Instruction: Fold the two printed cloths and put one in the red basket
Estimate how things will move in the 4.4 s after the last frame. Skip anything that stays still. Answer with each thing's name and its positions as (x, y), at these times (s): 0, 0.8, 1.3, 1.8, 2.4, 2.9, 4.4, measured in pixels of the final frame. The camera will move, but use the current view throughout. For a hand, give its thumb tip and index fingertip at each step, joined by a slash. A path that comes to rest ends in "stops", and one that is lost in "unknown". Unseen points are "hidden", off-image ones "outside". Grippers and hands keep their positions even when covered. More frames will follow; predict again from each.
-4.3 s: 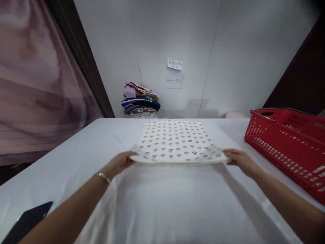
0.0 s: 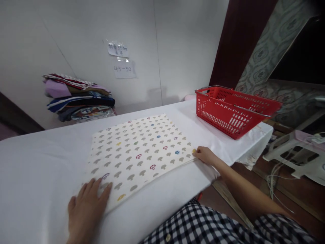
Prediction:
left hand: (107, 188)/(101, 179) (108, 189)/(102, 182) (135, 197)/(139, 190) (133, 191)/(138, 184) (144, 182)/(146, 179) (152, 184)/(154, 184) (157, 186)/(158, 175)
right hand: (194, 153)/(197, 156) (196, 153)/(198, 154) (185, 166)/(181, 165) (172, 172)/(166, 173) (172, 168)/(164, 168) (161, 170)/(158, 171) (166, 175)/(159, 174)

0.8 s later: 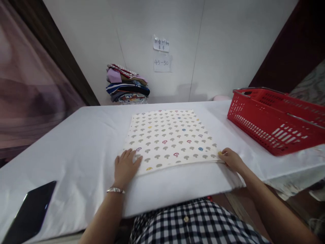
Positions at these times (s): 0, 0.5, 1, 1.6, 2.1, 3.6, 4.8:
left hand: (140, 157)/(136, 151) (160, 171)/(163, 167) (159, 166)/(162, 162) (168, 162)/(169, 161) (174, 166)/(175, 167) (178, 170)/(180, 161) (176, 171)/(177, 172)
right hand: (220, 154)/(221, 155) (207, 161)/(202, 159) (193, 163)/(187, 161) (193, 160)/(186, 157) (183, 158)/(180, 157) (187, 163)/(181, 161) (185, 170)/(183, 171)

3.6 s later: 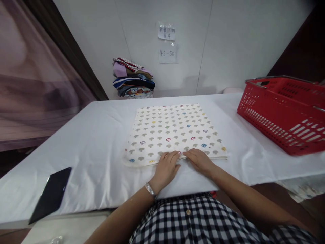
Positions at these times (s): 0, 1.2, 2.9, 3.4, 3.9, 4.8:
white mushroom-print cloth: (172, 131) (172, 132) (167, 137) (167, 136) (169, 136) (169, 133)
left hand: (179, 164)/(182, 155) (177, 165)/(178, 166) unknown
right hand: (188, 158)/(183, 155) (186, 165)/(185, 166) (163, 113)/(165, 109) (158, 114)/(160, 110) (171, 123)/(171, 120) (206, 164)/(197, 155)

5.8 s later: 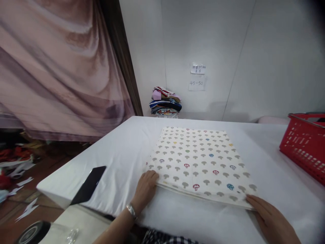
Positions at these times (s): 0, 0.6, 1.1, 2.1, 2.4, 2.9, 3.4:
white mushroom-print cloth: (198, 157) (198, 159) (195, 160) (191, 167) (192, 154) (191, 152) (189, 152)
left hand: (152, 184)/(160, 180) (146, 179)/(151, 176) (140, 184)/(145, 181) unknown
right hand: (256, 212)/(247, 199) (256, 210)/(248, 198) (268, 225)/(259, 213) (272, 197)/(265, 186) (239, 143)/(238, 140) (225, 137)/(224, 135) (224, 137)/(225, 135)

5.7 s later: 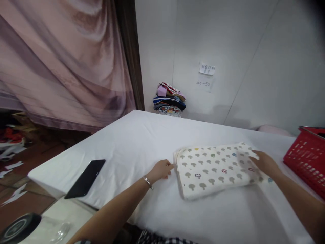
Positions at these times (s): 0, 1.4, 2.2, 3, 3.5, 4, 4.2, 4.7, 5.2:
white mushroom-print cloth: (219, 167) (222, 167) (222, 167) (209, 169) stops
left hand: (176, 165)/(172, 169) (179, 150)/(179, 157) (178, 150)/(179, 156) (178, 149)/(177, 155) (178, 150)/(175, 156) stops
right hand: (249, 156)/(248, 150) (195, 146)/(192, 144) (194, 146)/(192, 148) (191, 145)/(190, 147) (218, 142)/(214, 141) (222, 146)/(219, 146) (222, 146)/(220, 147) (221, 144)/(218, 145) (228, 143)/(224, 142)

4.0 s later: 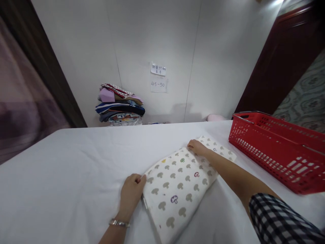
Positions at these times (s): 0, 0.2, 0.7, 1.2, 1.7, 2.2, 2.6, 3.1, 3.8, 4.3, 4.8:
white mushroom-print cloth: (185, 178) (185, 179) (185, 178) (185, 178) (184, 178) (185, 178) (184, 178) (184, 177) (190, 176) (190, 170) (199, 184)
left hand: (144, 176)/(140, 185) (145, 176)/(139, 185) (145, 176)/(140, 185) (145, 175)/(140, 185) (145, 176)/(139, 185) (145, 176)/(140, 186) (145, 175)/(139, 185) (145, 175)/(141, 184) (156, 207)/(150, 201) (164, 240)/(180, 221) outside/(169, 242)
right hand: (190, 147)/(188, 148) (190, 147)/(188, 149) (189, 145)/(187, 147) (194, 142)/(190, 142) (195, 141)/(194, 143) (199, 140)/(197, 138) (197, 140)/(195, 139) (184, 157)/(183, 149) (222, 159)/(221, 154) (227, 154)/(234, 153) (238, 170)/(245, 159)

